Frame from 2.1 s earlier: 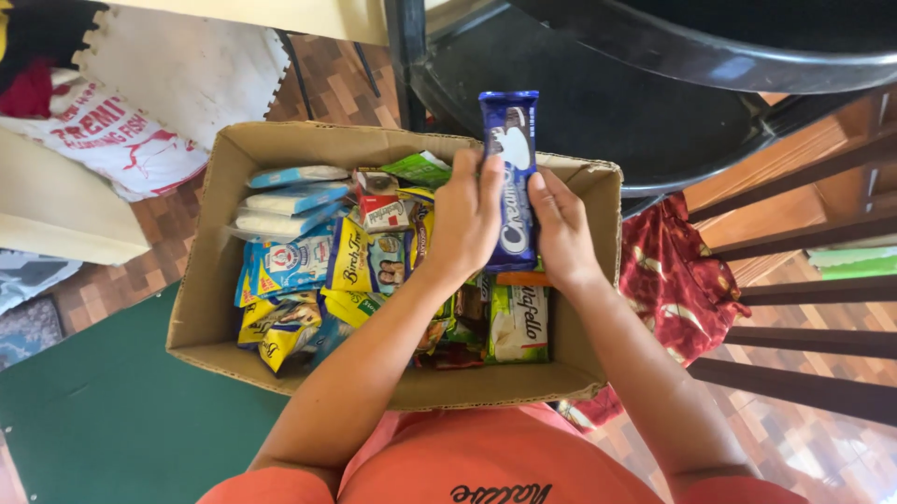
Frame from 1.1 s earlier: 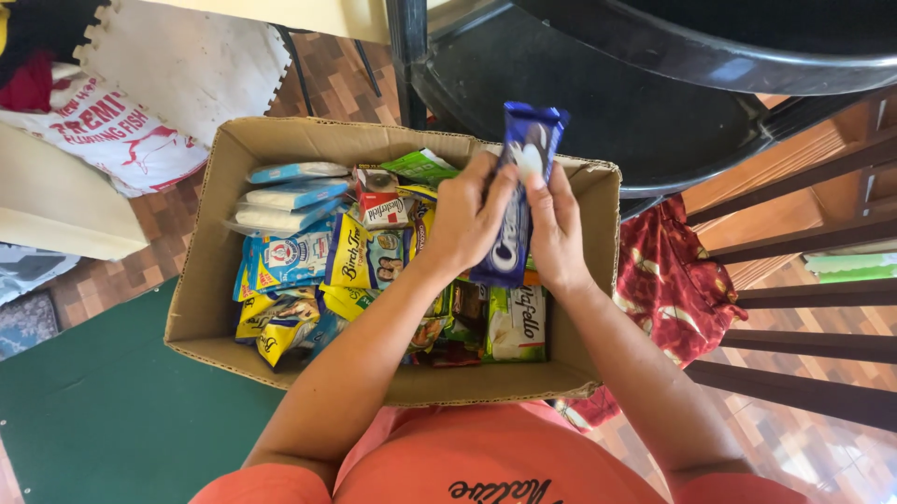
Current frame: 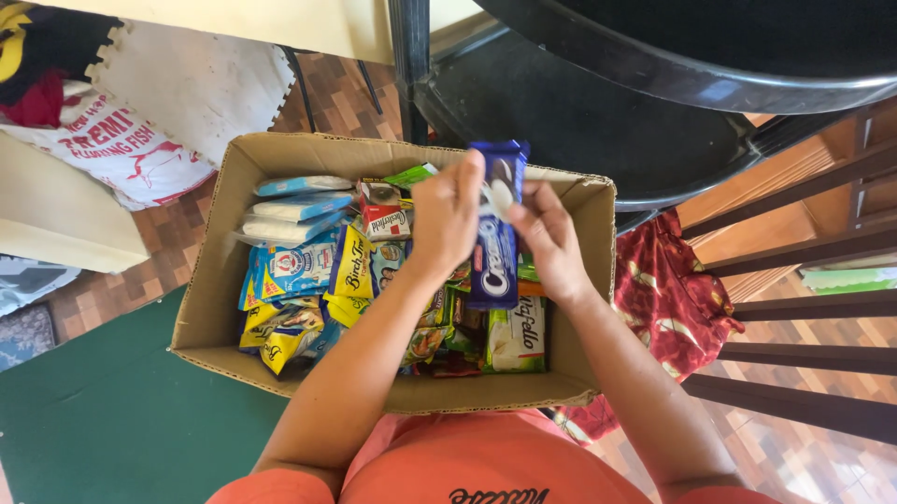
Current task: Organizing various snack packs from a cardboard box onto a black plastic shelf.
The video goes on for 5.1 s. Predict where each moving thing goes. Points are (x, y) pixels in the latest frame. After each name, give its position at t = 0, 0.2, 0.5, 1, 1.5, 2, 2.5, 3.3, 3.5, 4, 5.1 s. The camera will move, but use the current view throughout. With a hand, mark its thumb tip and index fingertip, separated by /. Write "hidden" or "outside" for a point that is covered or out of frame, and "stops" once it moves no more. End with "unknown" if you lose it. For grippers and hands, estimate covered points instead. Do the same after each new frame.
blue Cream-O cookie pack: (496, 224) (495, 203) (524, 180) (516, 164) (522, 184) (539, 196) (532, 178) (534, 164) (551, 164) (638, 113) hidden
left hand: (476, 155)/(483, 191) (467, 148)/(484, 185) (515, 183)/(500, 201) (507, 174)/(501, 176) (509, 175)/(498, 199) (536, 199)/(522, 198) (493, 177)/(481, 140) (495, 183)/(489, 163) (503, 178)/(497, 162) (545, 131)/(558, 102) unknown
right hand: (515, 207)/(507, 194) (513, 206)/(505, 201) (546, 187)/(533, 174) (526, 197)/(520, 175) (534, 192)/(524, 184) (555, 187)/(545, 167) (557, 188)/(553, 177) (563, 194)/(577, 180) (586, 192)/(597, 178) (678, 155)/(691, 143) unknown

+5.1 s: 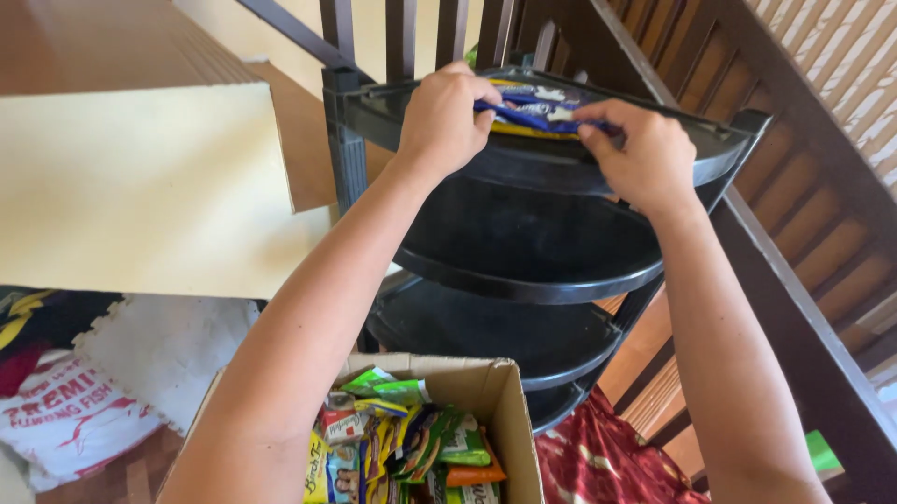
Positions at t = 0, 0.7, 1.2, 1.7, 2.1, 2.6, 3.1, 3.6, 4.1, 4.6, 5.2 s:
blue Cream-O cookie pack: (535, 112) (521, 102) (520, 111) (517, 113) (516, 114) (512, 122) hidden hidden hidden hidden hidden
left hand: (490, 114)/(497, 102) (473, 105)/(478, 95) (475, 115)/(470, 107) (473, 122)/(467, 109) (465, 117)/(465, 116) (437, 155)/(439, 144) (411, 387)/(413, 386) (406, 467)/(407, 458) (387, 453)/(383, 435) (392, 465)/(386, 446) (402, 474)/(405, 432)
right hand: (582, 131)/(581, 114) (569, 120)/(576, 108) (571, 128)/(575, 114) (565, 131)/(574, 113) (568, 130)/(571, 128) (574, 158)/(583, 153) (446, 398)/(447, 381) (436, 490)/(422, 462) (411, 491)/(405, 482) (410, 494)/(407, 484) (457, 395)/(447, 400)

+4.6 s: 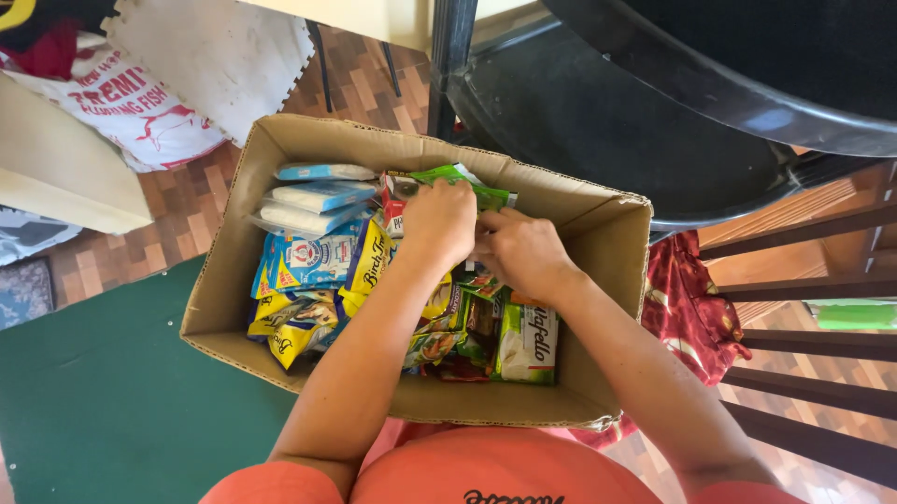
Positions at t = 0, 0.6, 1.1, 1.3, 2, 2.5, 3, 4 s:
yellow Presto cookie pack: hidden (513, 202) (526, 200) (555, 195) (544, 199) (509, 227) (518, 219) (521, 207)
left hand: (462, 222)/(457, 201) (481, 247)/(492, 199) (499, 231)/(506, 193) (481, 212)/(482, 169) (476, 227)/(477, 210) (512, 212)/(498, 223) (506, 187)/(500, 207) (484, 184)/(506, 205)
right hand: (480, 259)/(477, 249) (576, 170)/(560, 173) (548, 200)/(537, 185) (588, 194)/(570, 177) (570, 196)/(565, 179) (550, 197)/(521, 200) (538, 205)/(517, 201) (529, 210)/(513, 182)

